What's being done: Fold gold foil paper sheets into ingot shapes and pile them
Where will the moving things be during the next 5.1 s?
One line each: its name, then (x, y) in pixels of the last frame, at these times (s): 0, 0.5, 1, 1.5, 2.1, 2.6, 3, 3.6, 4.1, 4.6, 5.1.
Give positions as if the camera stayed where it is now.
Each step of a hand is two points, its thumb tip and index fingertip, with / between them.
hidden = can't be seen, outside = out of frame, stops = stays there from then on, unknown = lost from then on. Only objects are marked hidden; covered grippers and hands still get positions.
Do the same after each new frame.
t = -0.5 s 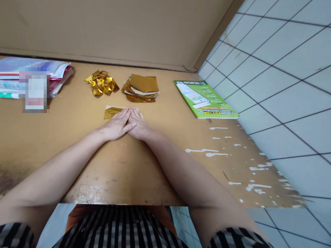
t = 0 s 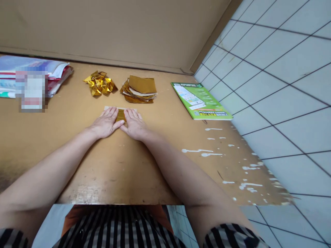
gold foil sheet with tan backing: (121, 114) (120, 115) (119, 114) (119, 112) (120, 107) (122, 107) (122, 107) (122, 108) (123, 107) (123, 106) (120, 106)
left hand: (123, 120)/(118, 110) (117, 118)/(116, 109) (117, 118)/(116, 109) (119, 117)/(117, 107) (118, 110)/(115, 102) (125, 114)/(124, 106) (121, 114)/(118, 105) (117, 111)/(117, 112) (118, 109)/(119, 108) (116, 111)/(121, 105) (115, 108)/(114, 105)
right hand: (117, 122)/(122, 110) (116, 121)/(123, 110) (108, 125)/(116, 113) (113, 124)/(121, 111) (114, 116)/(122, 105) (116, 116)/(121, 104) (118, 116)/(126, 105) (124, 108)/(128, 105) (128, 101)/(131, 101) (113, 109)/(117, 102) (118, 111)/(122, 103)

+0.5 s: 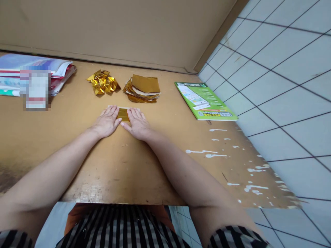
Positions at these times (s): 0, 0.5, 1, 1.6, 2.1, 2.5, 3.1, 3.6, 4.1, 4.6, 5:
gold foil sheet with tan backing: (123, 114) (122, 114) (122, 112) (123, 106) (125, 107) (125, 106) (125, 107) (126, 106) (126, 106) (122, 106) (126, 105)
left hand: (120, 118)/(118, 109) (119, 118)/(119, 108) (122, 117)/(120, 107) (120, 110)/(118, 101) (128, 114)/(127, 105) (123, 114)/(121, 105) (120, 110)/(119, 112) (121, 109)/(122, 108) (119, 111)/(123, 105) (118, 107)/(117, 104) (131, 113)/(127, 103)
right hand: (119, 121)/(126, 110) (111, 124)/(119, 113) (116, 123)/(123, 110) (117, 116)/(125, 104) (119, 116)/(124, 104) (121, 116)/(128, 105) (127, 108)/(131, 104) (131, 100)/(133, 101) (116, 108)/(119, 102) (121, 110)/(125, 102) (123, 111)/(125, 102)

